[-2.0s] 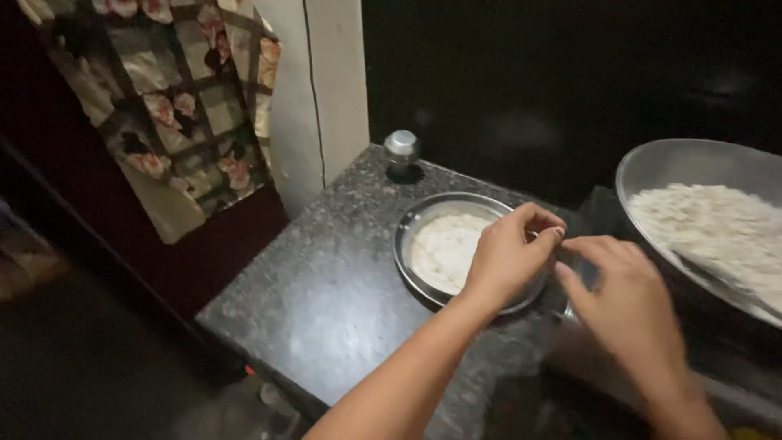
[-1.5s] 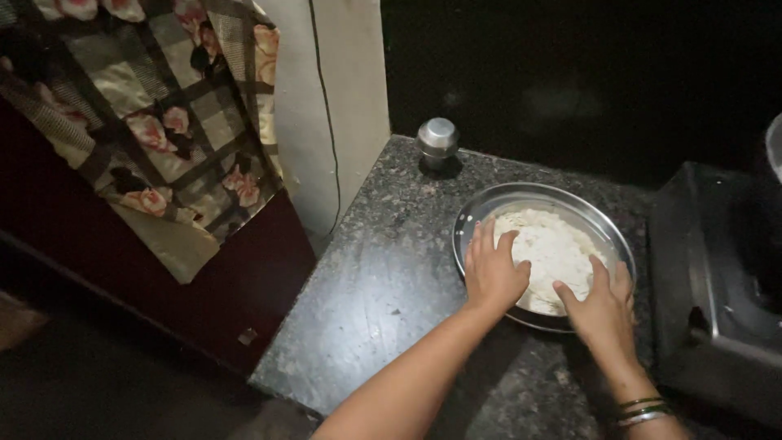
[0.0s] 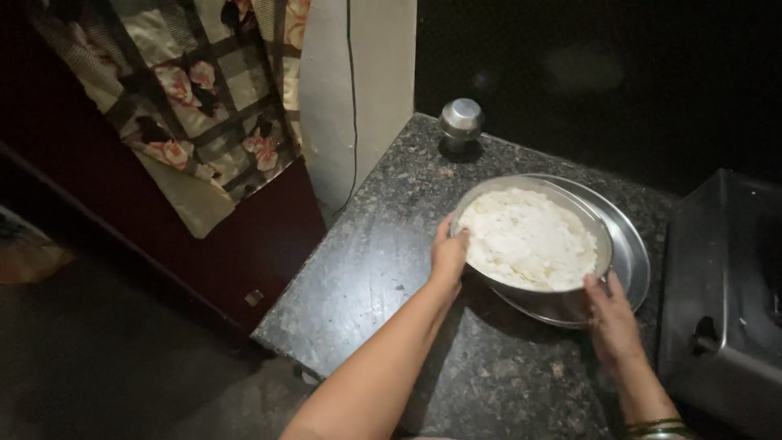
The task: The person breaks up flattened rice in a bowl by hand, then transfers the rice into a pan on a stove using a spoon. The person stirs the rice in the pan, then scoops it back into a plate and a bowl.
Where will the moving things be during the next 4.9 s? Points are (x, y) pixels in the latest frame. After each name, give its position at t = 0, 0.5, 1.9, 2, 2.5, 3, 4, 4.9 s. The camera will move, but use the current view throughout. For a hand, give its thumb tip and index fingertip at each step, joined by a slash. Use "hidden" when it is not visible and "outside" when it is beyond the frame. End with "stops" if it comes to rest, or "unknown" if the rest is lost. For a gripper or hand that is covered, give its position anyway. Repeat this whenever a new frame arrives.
round steel sieve bowl of flattened rice: (532, 236) (465, 199) (482, 308) (482, 305) (477, 300) (477, 303) (473, 318) (480, 308)
round steel plate: (566, 251) (570, 238) (579, 227) stops
left hand: (466, 231)/(458, 213) (421, 202)/(418, 188) (446, 256)/(468, 271) (450, 261)/(468, 272) (454, 266)/(470, 272) (457, 264)/(470, 272) (460, 268)/(473, 284) (455, 261)/(476, 276)
right hand: (591, 277)/(597, 266) (529, 294)/(550, 270) (584, 327)/(588, 332) (580, 327)/(596, 314) (464, 327)/(501, 278) (480, 332)/(500, 278) (458, 287)/(489, 268) (486, 319)/(498, 270)

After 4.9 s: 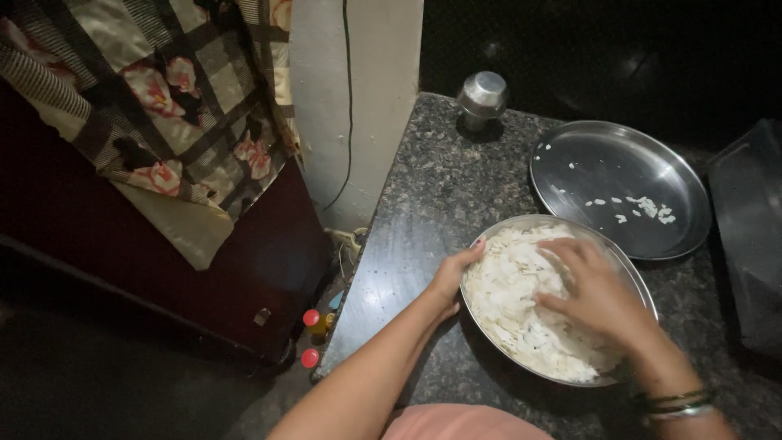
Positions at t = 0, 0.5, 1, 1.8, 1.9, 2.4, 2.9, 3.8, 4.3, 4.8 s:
round steel sieve bowl of flattened rice: (558, 301) (554, 296) (555, 296) (545, 297) (544, 305) (546, 295) (541, 306) (548, 295) (541, 302) (538, 314)
left hand: (483, 243)/(504, 255) (473, 230)/(500, 240) (448, 216)/(482, 223) (449, 215)/(494, 225) (448, 215)/(489, 225) (447, 216)/(487, 227) (445, 216)/(487, 225) (440, 217)/(482, 227) stops
right hand: (534, 301)/(537, 248) (634, 278)/(614, 286) (642, 279)/(620, 286) (619, 281)/(602, 292) (621, 282)/(599, 290) (620, 282)/(596, 287) (613, 284)/(589, 287) (626, 280)/(604, 290) (618, 283)/(599, 287) (611, 284)/(586, 290)

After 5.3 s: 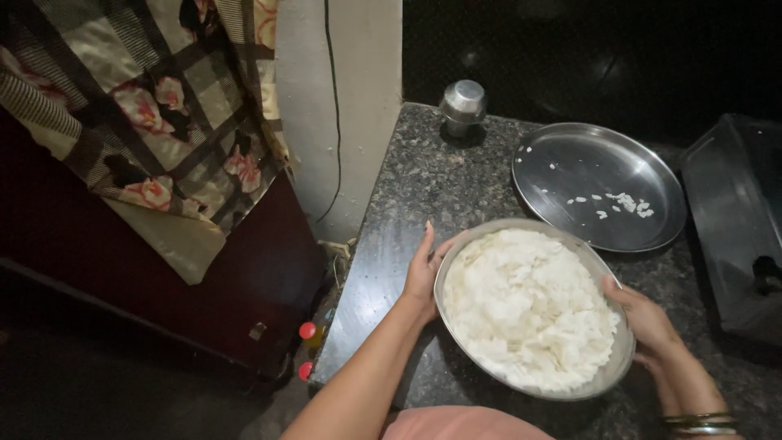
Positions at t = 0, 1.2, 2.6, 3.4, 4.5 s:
left hand: (427, 225)/(473, 234) (429, 232)/(466, 243) stops
right hand: (610, 278)/(593, 286) (612, 279)/(585, 288) (619, 285)/(599, 294) (626, 281)/(615, 295) (603, 282)/(582, 293)

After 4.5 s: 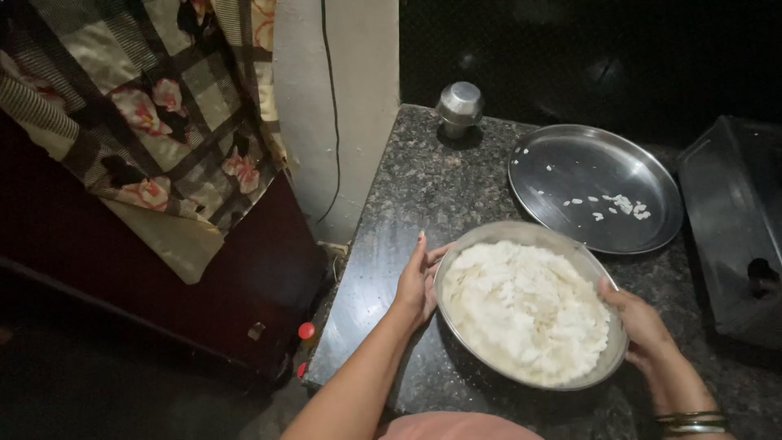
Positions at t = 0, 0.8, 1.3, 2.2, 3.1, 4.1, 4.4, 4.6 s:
round steel sieve bowl of flattened rice: (532, 304) (529, 282) (544, 232) (542, 297) (551, 274) (535, 306) (534, 306) (538, 295)
left hand: (419, 236)/(458, 245) (452, 248)/(473, 252) (455, 215)/(468, 206) (463, 224)/(484, 232) (422, 225)/(441, 214) (428, 233)/(448, 230) (431, 235)/(452, 235) (441, 242)/(456, 244)
right hand: (600, 282)/(580, 293) (635, 246)/(589, 259) (638, 227)/(595, 232) (608, 264)/(579, 278) (629, 270)/(614, 285) (607, 271)/(581, 285) (605, 271)/(583, 281) (613, 269)/(592, 280)

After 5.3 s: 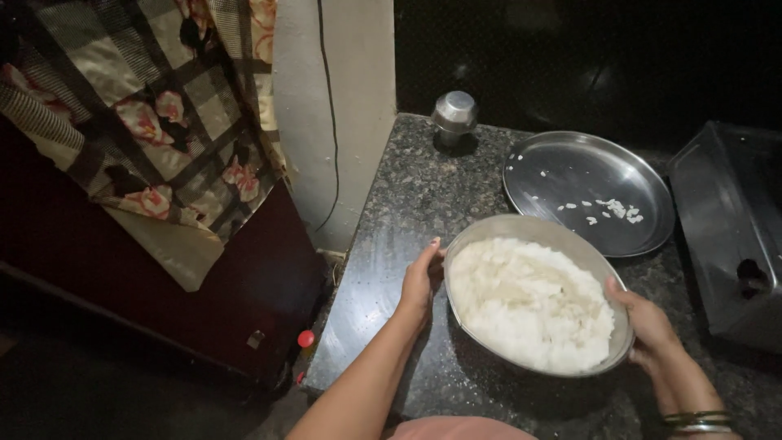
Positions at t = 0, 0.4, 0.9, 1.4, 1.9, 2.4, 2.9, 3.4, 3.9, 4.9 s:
round steel sieve bowl of flattened rice: (539, 296) (540, 302) (534, 309) (532, 296) (535, 312) (538, 332) (533, 287) (541, 325) (539, 325) (538, 308)
left hand: (434, 244)/(458, 253) (435, 242)/(457, 252) (440, 242)/(459, 256) (452, 256)/(480, 257) (433, 244)/(453, 244) (448, 243)/(479, 259) (444, 245)/(469, 242) (425, 242)/(439, 234) (438, 241)/(454, 242) (424, 236)/(435, 227)
right hand: (608, 282)/(590, 293) (614, 278)/(596, 289) (600, 279)/(578, 291) (605, 275)/(584, 280) (603, 284)/(576, 295) (598, 277)/(574, 294) (596, 270)/(579, 270) (598, 278)/(574, 289) (598, 274)/(573, 286) (615, 282)/(594, 289)

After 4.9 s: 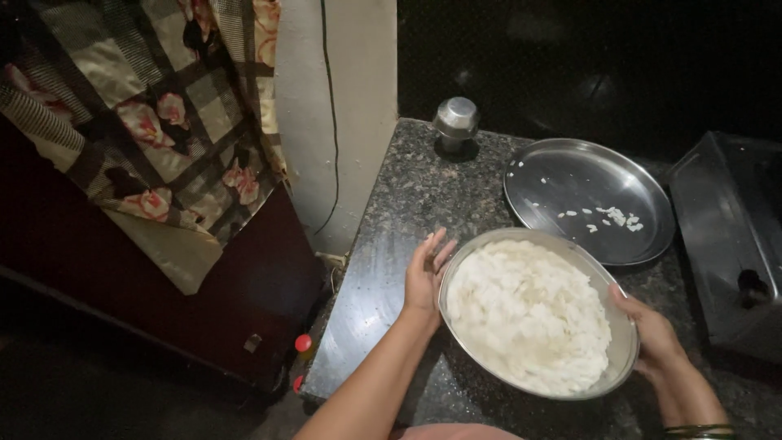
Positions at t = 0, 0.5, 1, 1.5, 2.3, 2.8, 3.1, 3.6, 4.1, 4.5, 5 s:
round steel sieve bowl of flattened rice: (539, 313) (535, 313) (540, 299) (541, 305) (536, 325) (541, 328) (537, 337) (541, 309) (552, 322) (541, 324) (548, 329)
left hand: (428, 239)/(438, 231) (429, 242)/(453, 236) (434, 241)/(457, 236) (430, 242)/(455, 239) (428, 244)/(454, 241) (430, 245)/(455, 242) (452, 247)/(480, 257) (456, 252)/(487, 256) (447, 245)/(469, 247) (464, 261)/(493, 269) (476, 260)/(494, 271)
right hand: (615, 288)/(594, 295) (609, 291)/(584, 293) (610, 288)/(585, 292) (613, 288)/(591, 291) (607, 288)/(579, 291) (612, 290)/(584, 294) (605, 291)/(579, 292) (606, 287)/(587, 295) (622, 288)/(591, 295) (603, 286)/(573, 299) (598, 287)/(581, 305)

